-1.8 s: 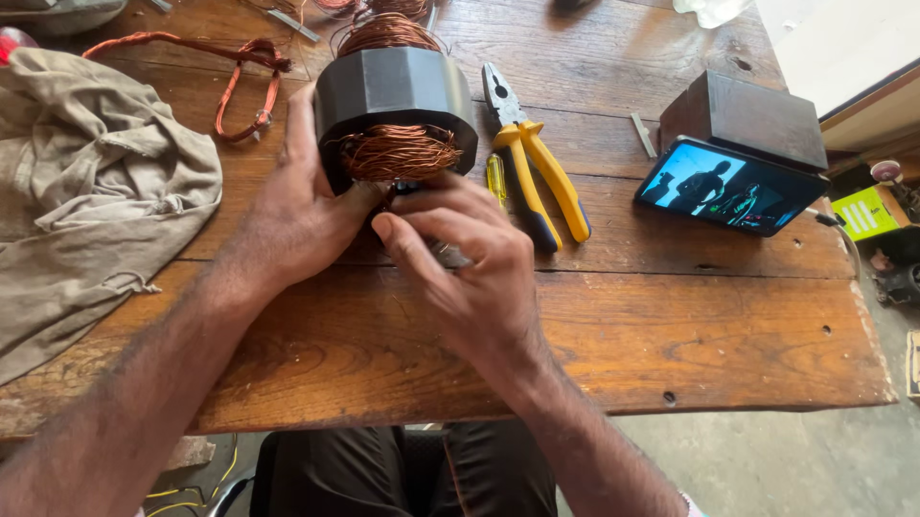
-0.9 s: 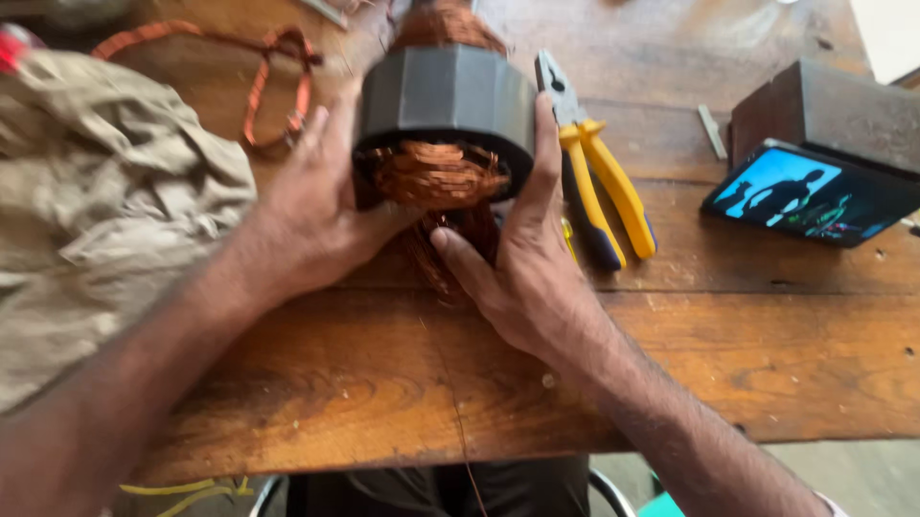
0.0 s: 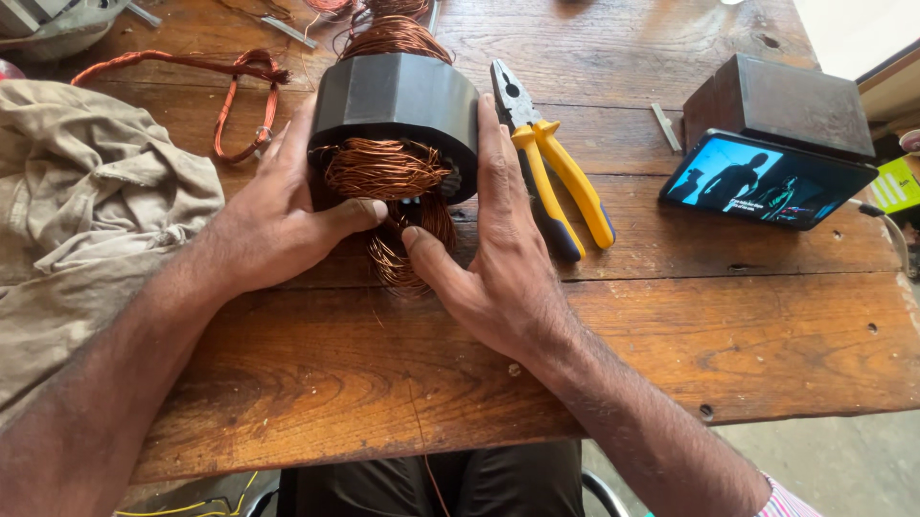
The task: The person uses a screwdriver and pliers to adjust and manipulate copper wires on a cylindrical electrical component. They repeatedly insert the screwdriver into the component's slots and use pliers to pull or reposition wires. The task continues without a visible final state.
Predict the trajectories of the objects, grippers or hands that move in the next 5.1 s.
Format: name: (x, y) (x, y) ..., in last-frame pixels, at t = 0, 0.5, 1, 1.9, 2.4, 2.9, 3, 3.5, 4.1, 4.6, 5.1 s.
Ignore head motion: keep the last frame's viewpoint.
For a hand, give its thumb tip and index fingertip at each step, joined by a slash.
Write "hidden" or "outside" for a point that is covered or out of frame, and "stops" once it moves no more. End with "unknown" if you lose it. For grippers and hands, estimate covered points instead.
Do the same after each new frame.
left hand: (384, 211)/(340, 82) (389, 197)/(357, 91) (382, 203)/(358, 90) (355, 171)/(268, 50) (319, 375)/(322, 320) (250, 394)/(238, 355) (246, 446)/(227, 396) unknown
right hand: (417, 237)/(494, 105) (414, 235)/(492, 106) (412, 235)/(489, 107) (436, 216)/(492, 115) outside/(235, 440) (311, 324)/(287, 306) (310, 323)/(285, 307) (292, 378)/(265, 369) (308, 404)/(283, 398) (284, 427)/(266, 412) (295, 451)/(262, 426)

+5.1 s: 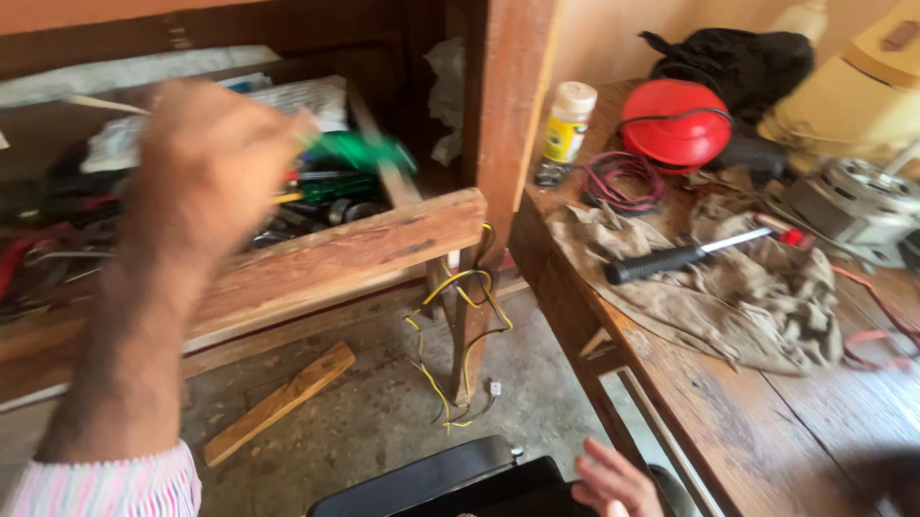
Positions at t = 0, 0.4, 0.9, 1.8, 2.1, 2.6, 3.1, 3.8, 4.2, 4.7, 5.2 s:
screwdriver with green handle and yellow shaft: (295, 136) (668, 474) outside outside outside outside outside outside outside outside outside
left hand: (305, 139)/(297, 142) outside/(699, 516) outside outside outside (916, 474)/outside (899, 477)/outside (909, 470)/outside (908, 464)/outside (906, 461)/outside (904, 450)/outside
right hand: (608, 472)/(581, 431) outside/(704, 486) outside outside outside outside outside outside outside outside outside

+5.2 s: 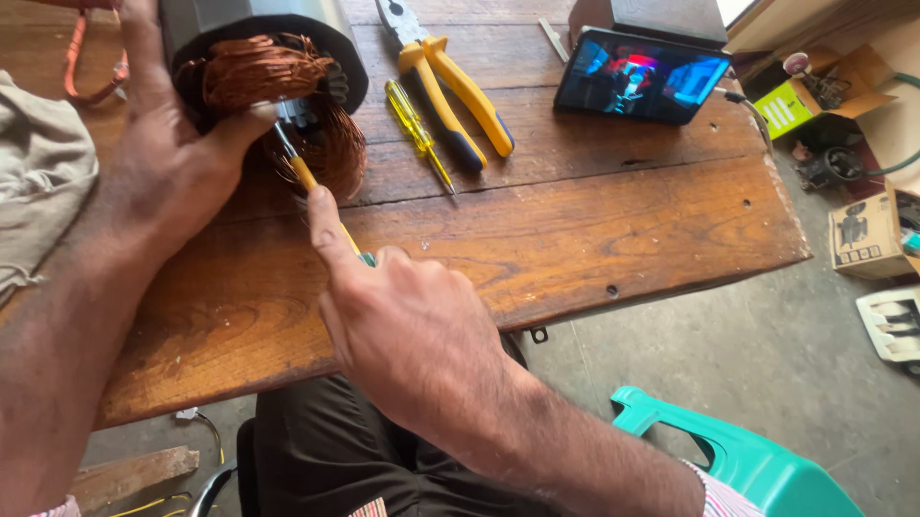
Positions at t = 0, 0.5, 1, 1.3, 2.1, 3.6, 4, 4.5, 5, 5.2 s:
screwdriver with green handle and yellow shaft: (332, 220) (373, 286) (410, 226) (405, 233) (350, 183) (346, 204) (339, 199) (341, 207) (323, 271) (334, 268)
left hand: (266, 112)/outside (269, 112)/outside (280, 124)/outside (274, 129)/outside (275, 131)/outside (267, 140)/outside (271, 138)/outside (272, 141)/outside (252, 140)/outside (258, 135)/outside
right hand: (329, 296)/(333, 185) (390, 345)/(373, 260) (428, 288)/(416, 200) (416, 281)/(398, 194) (353, 231)/(359, 169) (389, 276)/(353, 180) (379, 283)/(345, 176) (387, 301)/(345, 188) (364, 355)/(317, 244) (371, 348)/(328, 242)

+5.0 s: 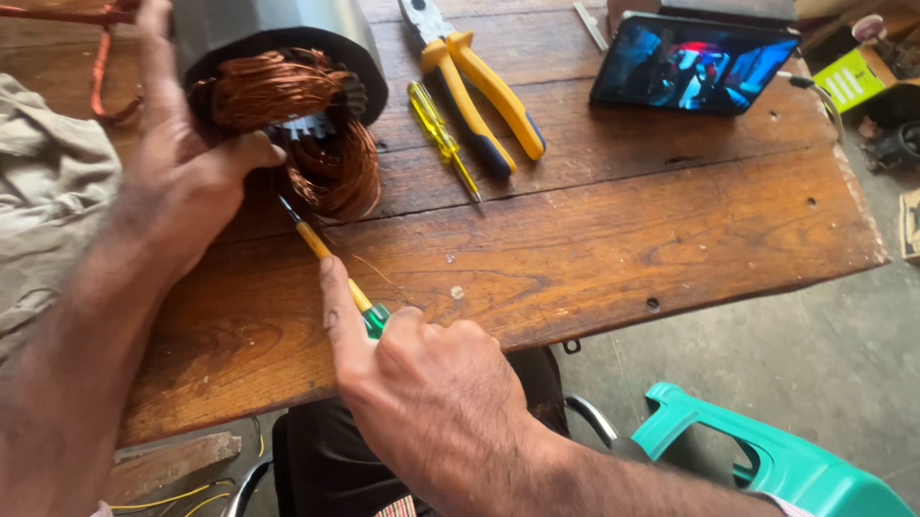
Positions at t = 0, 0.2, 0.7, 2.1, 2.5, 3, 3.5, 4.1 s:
screwdriver with green handle and yellow shaft: (348, 283) (358, 280) (427, 250) (360, 218) (360, 231) (374, 217) (345, 212) (353, 250)
left hand: (276, 147)/(177, 0) (281, 143)/outside (293, 141)/(168, 1) (288, 138)/(186, 3) (287, 145)/outside (302, 142)/outside (289, 147)/(182, 3) (294, 146)/outside
right hand: (390, 368)/(341, 255) (397, 362)/(352, 254) (447, 334)/(431, 216) (394, 299)/(353, 190) (394, 318)/(353, 202) (417, 288)/(378, 173) (373, 295)/(340, 183) (387, 327)/(344, 216)

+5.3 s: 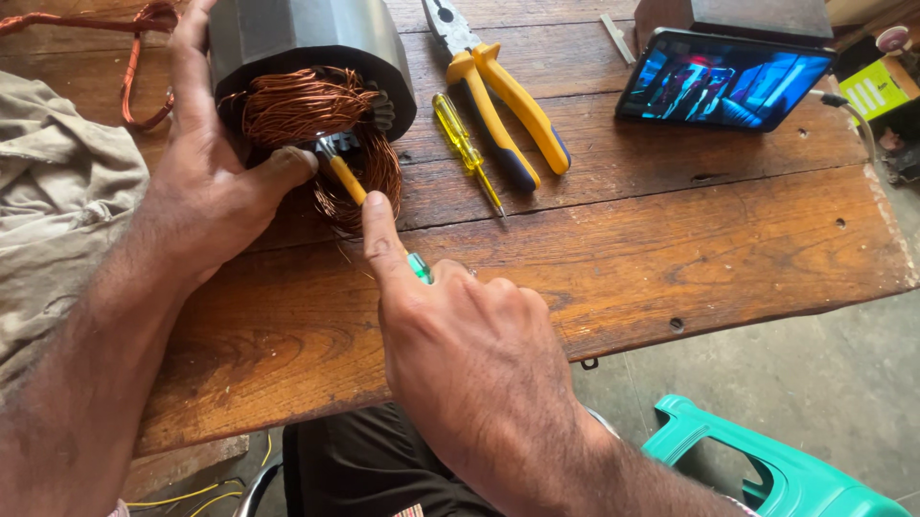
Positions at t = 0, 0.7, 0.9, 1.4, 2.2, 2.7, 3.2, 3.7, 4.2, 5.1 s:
dark cylindrical motor stator with copper windings: (310, 63) (308, 61) (306, 62) (311, 61) (300, 72) (295, 75) (286, 72) (281, 64) (322, 71) (342, 38)
screwdriver with green handle and yellow shaft: (388, 230) (382, 238) (381, 240) (421, 263) (462, 125) (455, 114) (446, 121) (436, 128) stops
left hand: (311, 161)/(203, 5) (317, 155)/(210, 16) (309, 150)/(209, 13) (327, 154)/(213, 7) (302, 120)/(212, 9) (247, 102)/(220, 20) (223, 109)/(227, 8) (275, 56)/outside (306, 18)/outside (441, 56)/outside
right hand: (416, 308)/(391, 199) (415, 320)/(371, 203) (418, 326)/(376, 214) (441, 340)/(420, 244) (462, 205)/(448, 136) (460, 194)/(452, 140) (405, 198)/(414, 98) (331, 271)/(280, 208) (337, 260)/(331, 203) (316, 189)/(341, 120)

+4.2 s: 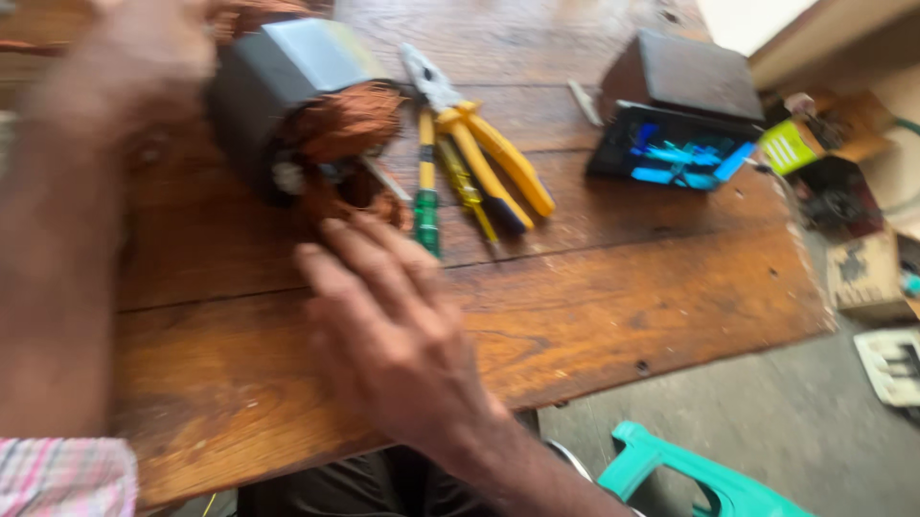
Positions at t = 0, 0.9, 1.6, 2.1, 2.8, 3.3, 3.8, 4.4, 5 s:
dark cylindrical motor stator with copper windings: (305, 112) (337, 101) (330, 92) (333, 100) (336, 114) (328, 122) (320, 118) (315, 112) (315, 112)
left hand: (291, 61)/(261, 25) (429, 113)/(375, 15) (410, 117)/(371, 48) (401, 126)/(362, 36) (396, 125)/(329, 80) (410, 87)/(348, 57) (379, 21)/(352, 27) (152, 34)/(173, 55) (198, 42)/(207, 68)
right hand: (319, 306)/(317, 250) (299, 232)/(329, 167) (358, 203)/(369, 157) (328, 227)/(342, 162) (327, 234)/(338, 195) (368, 191)/(389, 181) (392, 171)/(399, 169) (402, 184)/(395, 164) (403, 182)/(402, 163)

